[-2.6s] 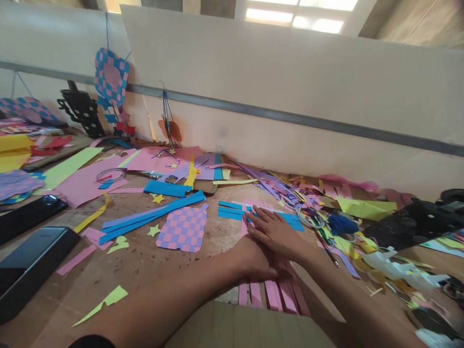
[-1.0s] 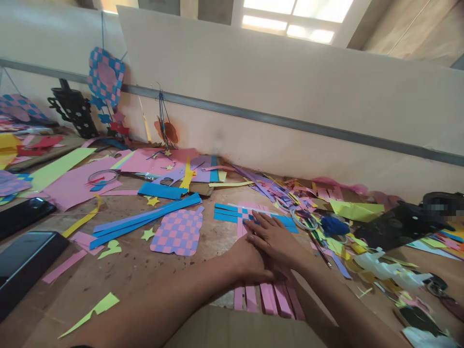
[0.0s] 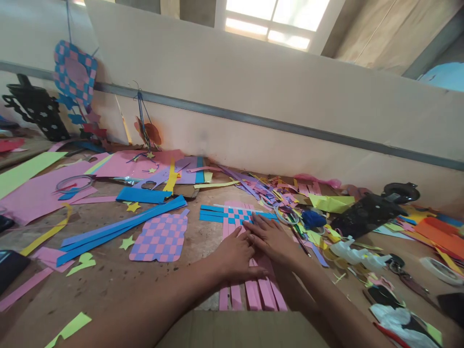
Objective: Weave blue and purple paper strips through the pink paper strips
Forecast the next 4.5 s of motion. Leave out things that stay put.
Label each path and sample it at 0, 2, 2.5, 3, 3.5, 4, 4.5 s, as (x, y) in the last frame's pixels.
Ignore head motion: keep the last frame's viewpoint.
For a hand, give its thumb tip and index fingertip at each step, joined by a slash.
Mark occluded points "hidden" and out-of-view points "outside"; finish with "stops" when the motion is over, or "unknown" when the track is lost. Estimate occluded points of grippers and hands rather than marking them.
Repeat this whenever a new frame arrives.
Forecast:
long blue paper strip: (122, 230) (122, 230) (113, 240) (138, 221) hidden outside (333, 331)
pink paper strip weave with blue rows: (246, 248) (246, 248) (246, 248) (246, 248) (246, 248) (244, 242) (240, 240)
left hand: (272, 279)/(269, 247) (228, 219)/(229, 211) (160, 218)/(162, 211) (175, 186)/(177, 186) (384, 268)/(336, 244) (280, 313)/(278, 308) (270, 308)/(277, 304)

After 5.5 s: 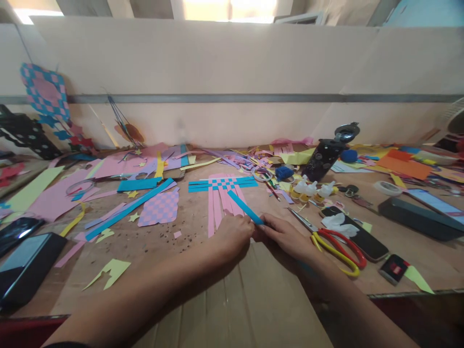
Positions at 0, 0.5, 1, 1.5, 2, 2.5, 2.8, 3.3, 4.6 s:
long blue paper strip: (257, 220) (247, 228) (248, 221) (249, 215) (248, 208) (242, 225) (248, 215) (251, 214) (255, 213)
left hand: (244, 232)/(247, 233) (240, 230)/(245, 232) (240, 229)/(243, 233) (240, 229)/(244, 230) (240, 219)/(244, 218) (236, 205)/(239, 206) (234, 203)/(237, 205) (227, 216)/(228, 211) (230, 235)/(231, 240)
right hand: (258, 225)/(259, 233) (253, 236)/(250, 238) unknown

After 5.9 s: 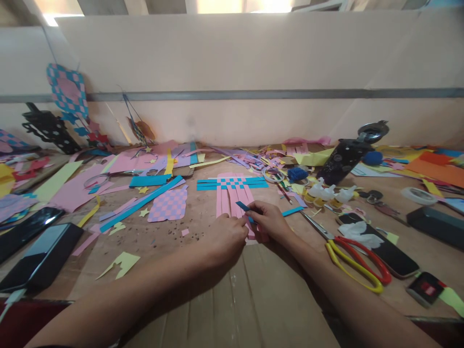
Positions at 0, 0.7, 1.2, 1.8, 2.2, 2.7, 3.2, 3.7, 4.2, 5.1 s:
long blue paper strip: (267, 216) (267, 214) (268, 215) (264, 219) (263, 219) (260, 217) (260, 216) (261, 215) (261, 222) (254, 219)
left hand: (242, 238)/(242, 239) (240, 235)/(239, 234) (234, 209)/(233, 212) (235, 204)/(235, 211) (229, 220)/(231, 211) (229, 212)/(232, 205) (225, 232)/(225, 235) (223, 215)/(223, 216) (221, 211)/(221, 213) (217, 222)/(218, 215)
right hand: (247, 212)/(245, 215) (247, 212)/(245, 215) (247, 215)/(243, 216) (241, 226)/(239, 223) (247, 229)/(244, 223) (237, 220)/(233, 220) (241, 217)/(238, 219) (242, 220)/(239, 223) (238, 229)/(233, 227) (239, 227)/(238, 219)

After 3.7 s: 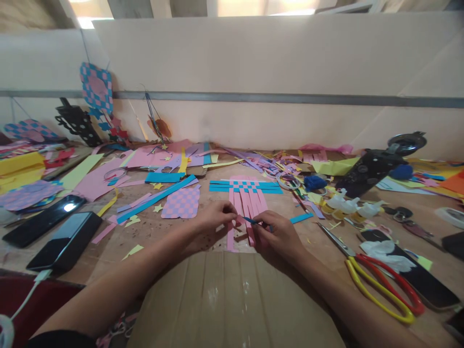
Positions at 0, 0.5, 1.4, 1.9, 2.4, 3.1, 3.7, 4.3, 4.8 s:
long blue paper strip: (277, 221) (276, 229) (269, 225) (256, 216) (254, 212) (255, 214) (254, 210) stops
left hand: (236, 218)/(236, 219) (234, 213)/(234, 215) (229, 224)/(230, 217) (218, 210)/(224, 203) (237, 235)/(231, 214) (228, 224)/(230, 213) (225, 218)/(225, 206) (230, 219)/(232, 206) (233, 219)/(232, 205)
right hand: (256, 225)/(252, 227) (250, 234)/(245, 230) (252, 231)/(251, 223) (276, 227)/(268, 217) (271, 237)/(265, 218) (240, 256)/(228, 230) (237, 265)/(225, 236) (236, 266)/(225, 236) (264, 227)/(261, 213)

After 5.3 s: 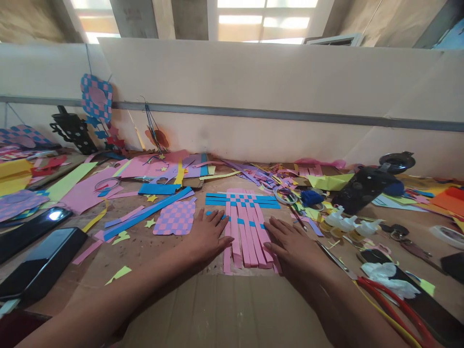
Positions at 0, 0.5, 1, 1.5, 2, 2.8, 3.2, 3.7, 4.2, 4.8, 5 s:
long blue paper strip: (251, 223) (251, 223) (250, 220) (246, 220) (247, 220) (248, 219) (245, 216) stops
left hand: (233, 238)/(231, 219) (268, 280)/(269, 247) (270, 283)/(268, 245) (270, 289)/(273, 255) (270, 291)/(273, 252) (271, 290)/(271, 257) (269, 291)/(270, 256) (270, 291)/(271, 255) (270, 291)/(273, 251) (267, 275)/(263, 244) (266, 275)/(261, 242)
right hand: (265, 244)/(264, 226) (262, 249)/(260, 228) (263, 241)/(261, 222) (248, 243)/(244, 226) (240, 240)/(236, 225) (256, 247)/(248, 231) (251, 238)/(248, 222) (243, 231)/(241, 215) (244, 231)/(236, 213) (245, 239)/(237, 221) (245, 234)/(237, 218)

